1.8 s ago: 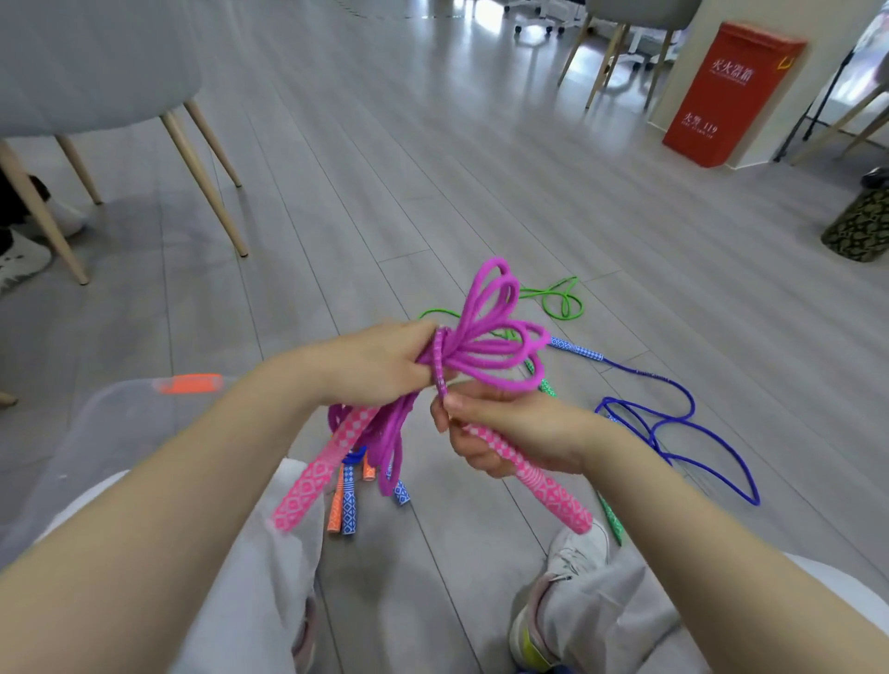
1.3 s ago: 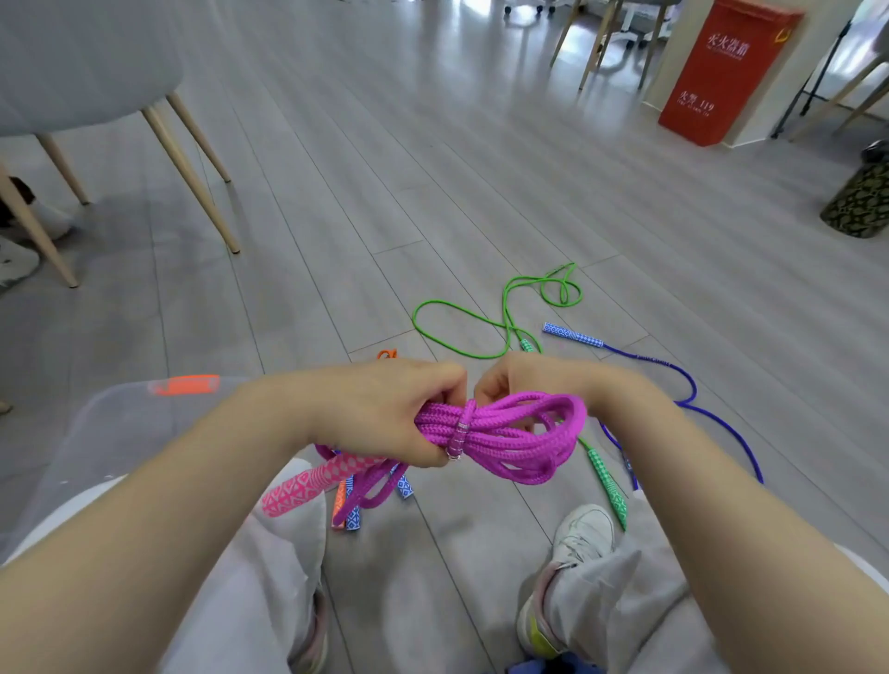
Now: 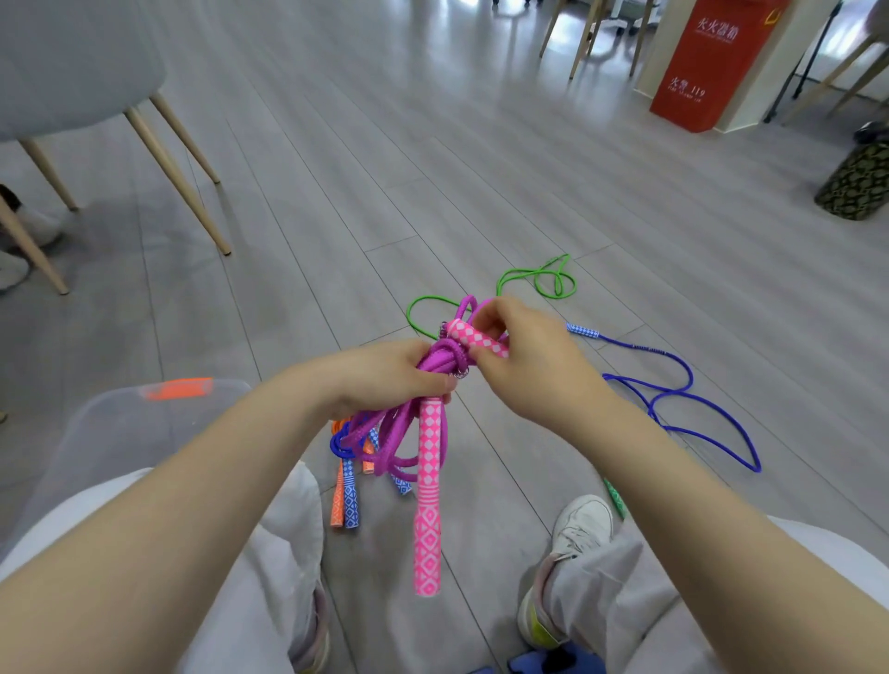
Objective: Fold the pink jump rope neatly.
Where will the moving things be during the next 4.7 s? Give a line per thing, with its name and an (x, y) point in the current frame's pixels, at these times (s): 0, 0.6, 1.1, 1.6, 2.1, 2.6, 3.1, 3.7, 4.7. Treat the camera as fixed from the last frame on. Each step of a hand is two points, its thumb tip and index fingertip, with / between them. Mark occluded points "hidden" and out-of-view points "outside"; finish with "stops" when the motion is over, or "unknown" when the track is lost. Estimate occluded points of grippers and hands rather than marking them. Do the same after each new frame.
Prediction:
pink jump rope: (439, 364) (451, 370) (451, 339) (459, 344) (461, 345) (466, 345) (467, 345) (474, 332) (463, 315)
left hand: (459, 380)/(449, 388) (482, 378)/(473, 391) (467, 342)/(464, 348) (452, 374)/(474, 357) (466, 367)/(481, 345) (449, 363)/(482, 350) (446, 376)/(452, 371) (461, 348)/(481, 367) (469, 313)/(485, 319)
right hand: (468, 336)/(473, 332) (465, 333)/(467, 325) (450, 377)/(457, 367) (469, 375)/(460, 360) (447, 364)/(453, 364) (481, 375)/(482, 356) (479, 381)/(486, 363) (479, 368)/(473, 358) (478, 344)/(478, 325)

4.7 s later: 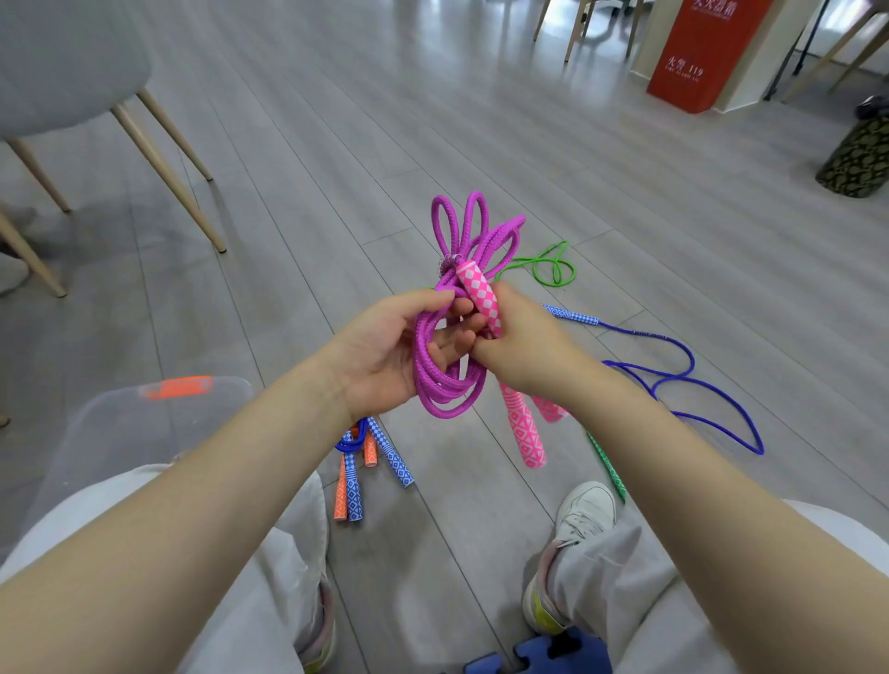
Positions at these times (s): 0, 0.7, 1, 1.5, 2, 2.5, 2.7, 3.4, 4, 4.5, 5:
pink jump rope: (456, 303) (466, 307) (451, 318) (444, 304) (414, 291) (408, 283) (406, 281) (408, 267) (416, 273) (423, 266) (427, 287)
left hand: (461, 301)/(477, 306) (456, 281)/(454, 309) (491, 321)/(479, 353) (453, 312)/(428, 325) (407, 281)/(399, 297) (402, 265)/(402, 280) (406, 261)/(401, 283) (413, 259)/(409, 276) (416, 278)/(417, 267) (426, 277)/(418, 249) (425, 319)/(419, 267)
right hand: (473, 333)/(472, 313) (464, 350)/(466, 350) (474, 363)/(461, 370) (444, 367)/(431, 350) (458, 383)/(400, 346) (438, 418)/(397, 338) (436, 395)/(400, 327) (415, 351)/(409, 317) (417, 360)/(416, 337) (426, 348)/(424, 324) (435, 359)/(434, 339)

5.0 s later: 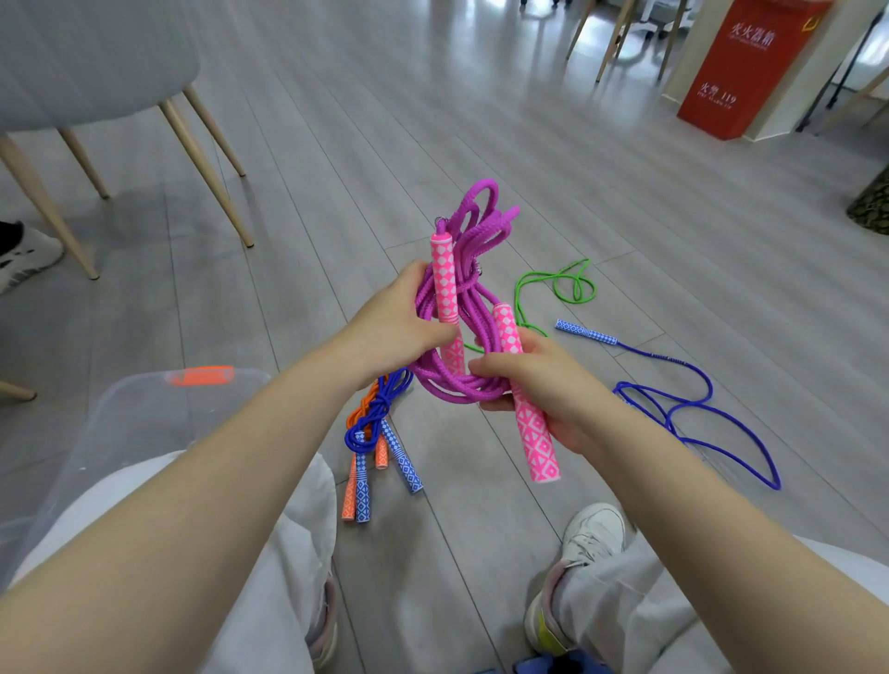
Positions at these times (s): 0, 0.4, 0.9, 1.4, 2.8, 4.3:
pink jump rope: (463, 297) (472, 323) (502, 325) (571, 309) (561, 299) (404, 390)
left hand: (458, 328)/(456, 277) (462, 357)/(463, 319) (493, 356)/(500, 321) (488, 333)/(472, 345) (446, 385)/(453, 371) (411, 384)/(404, 382)
right hand: (465, 369)/(465, 349) (459, 309)/(452, 336) (537, 278)/(523, 279) (639, 259)/(641, 272) (643, 197)/(646, 220) (493, 358)/(502, 374)

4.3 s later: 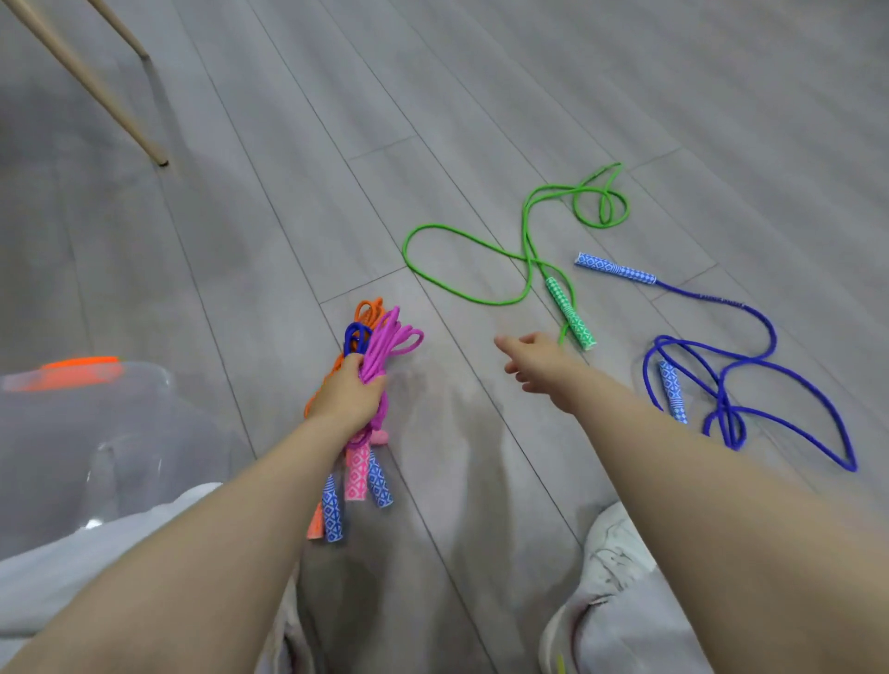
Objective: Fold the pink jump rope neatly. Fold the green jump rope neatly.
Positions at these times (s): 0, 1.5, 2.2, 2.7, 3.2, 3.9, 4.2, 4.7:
pink jump rope: (375, 375) (403, 389) stops
green jump rope: (525, 257) (529, 262) (528, 290) (521, 350) (524, 329) (501, 155) (454, 275) (460, 273)
left hand: (382, 373)/(373, 368) (455, 442)/(463, 423) (511, 360)/(503, 339) (590, 414)/(518, 386) (485, 467)/(548, 553) outside (471, 383)/(551, 400) (461, 320)/(575, 311)
right hand: (497, 333)/(510, 349) (613, 420)/(616, 414) (546, 329)/(545, 333) (510, 314)/(537, 343) (540, 419)/(578, 276) (805, 328)/(757, 379) (604, 360)/(523, 333) (502, 440)/(520, 440)

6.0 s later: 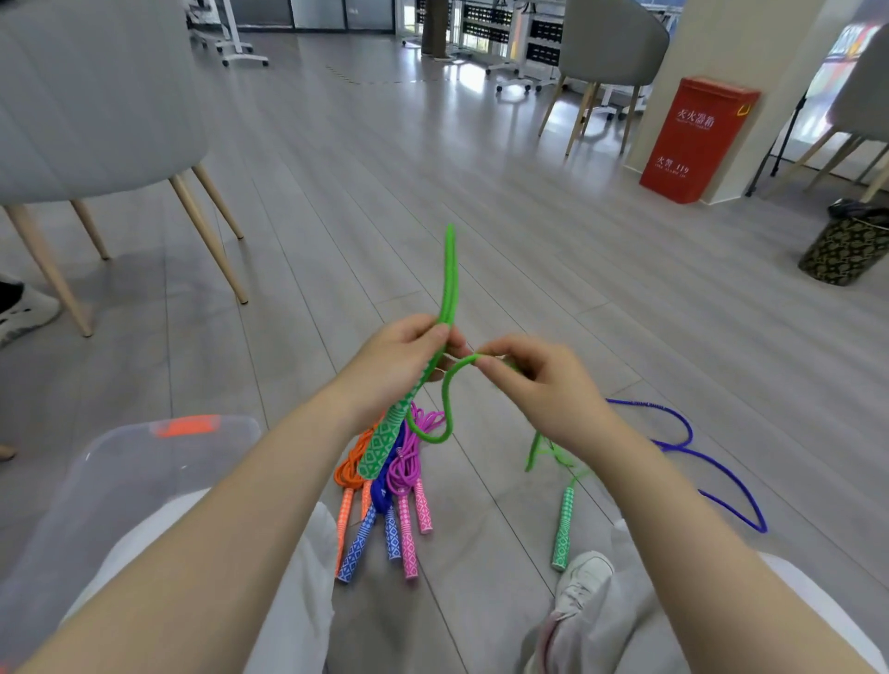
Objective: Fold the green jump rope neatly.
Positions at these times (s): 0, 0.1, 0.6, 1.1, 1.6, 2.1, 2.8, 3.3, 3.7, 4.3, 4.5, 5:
green jump rope: (442, 350) (452, 361) (464, 377) (419, 349) (405, 337) (443, 374) (345, 306) (411, 353) (431, 362) (441, 382) (451, 392) (374, 325)
left hand: (445, 326)/(464, 343) (458, 335)/(477, 350) (464, 377)/(486, 386) (424, 340)/(426, 363) (414, 328)/(428, 338) (476, 368)/(471, 377) (325, 262)/(340, 277) (437, 326)/(443, 338) (456, 339)/(471, 352) (463, 372)/(459, 393) (474, 385)/(480, 405) (384, 295)/(389, 310)
right hand: (475, 359)/(473, 367) (472, 361)/(465, 369) (480, 365)/(485, 359) (539, 363)/(551, 381) (510, 351)/(507, 359) (462, 387)/(471, 399) (566, 356)/(565, 372) (512, 338)/(510, 343) (477, 368)/(476, 374) (517, 399)/(526, 408) (507, 386)/(509, 399) (575, 359)/(575, 389)

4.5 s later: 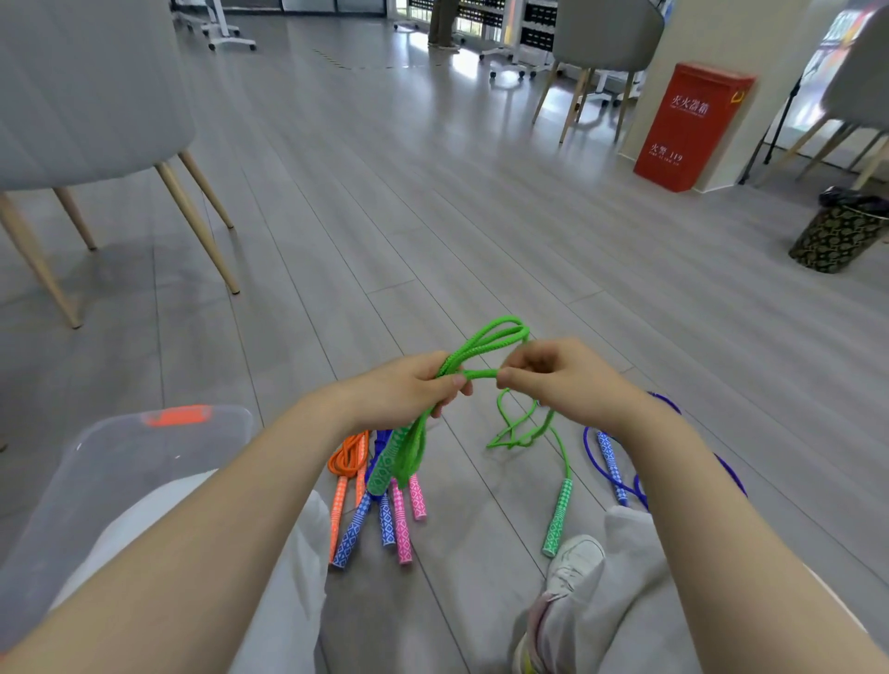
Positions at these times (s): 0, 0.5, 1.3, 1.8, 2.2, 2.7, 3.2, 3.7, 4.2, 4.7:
green jump rope: (442, 378) (364, 312) (425, 348) (365, 314) (356, 321) (416, 354) (438, 380) (446, 378) (434, 380) (348, 323)
left hand: (464, 371)/(470, 390) (374, 281)/(379, 296) (448, 321)/(453, 333) (368, 275)/(374, 286) (362, 283)/(368, 296) (439, 322)/(445, 331) (463, 348)/(466, 377) (472, 363)/(481, 375) (456, 374)/(454, 378) (357, 303)/(359, 307)
right hand: (497, 371)/(499, 384) (565, 344)/(564, 374) (441, 372)/(444, 385) (507, 348)/(517, 387) (567, 340)/(550, 358) (481, 360)/(457, 369) (458, 372)/(467, 366) (464, 360)/(513, 368) (508, 351)/(528, 375) (580, 321)/(567, 338)

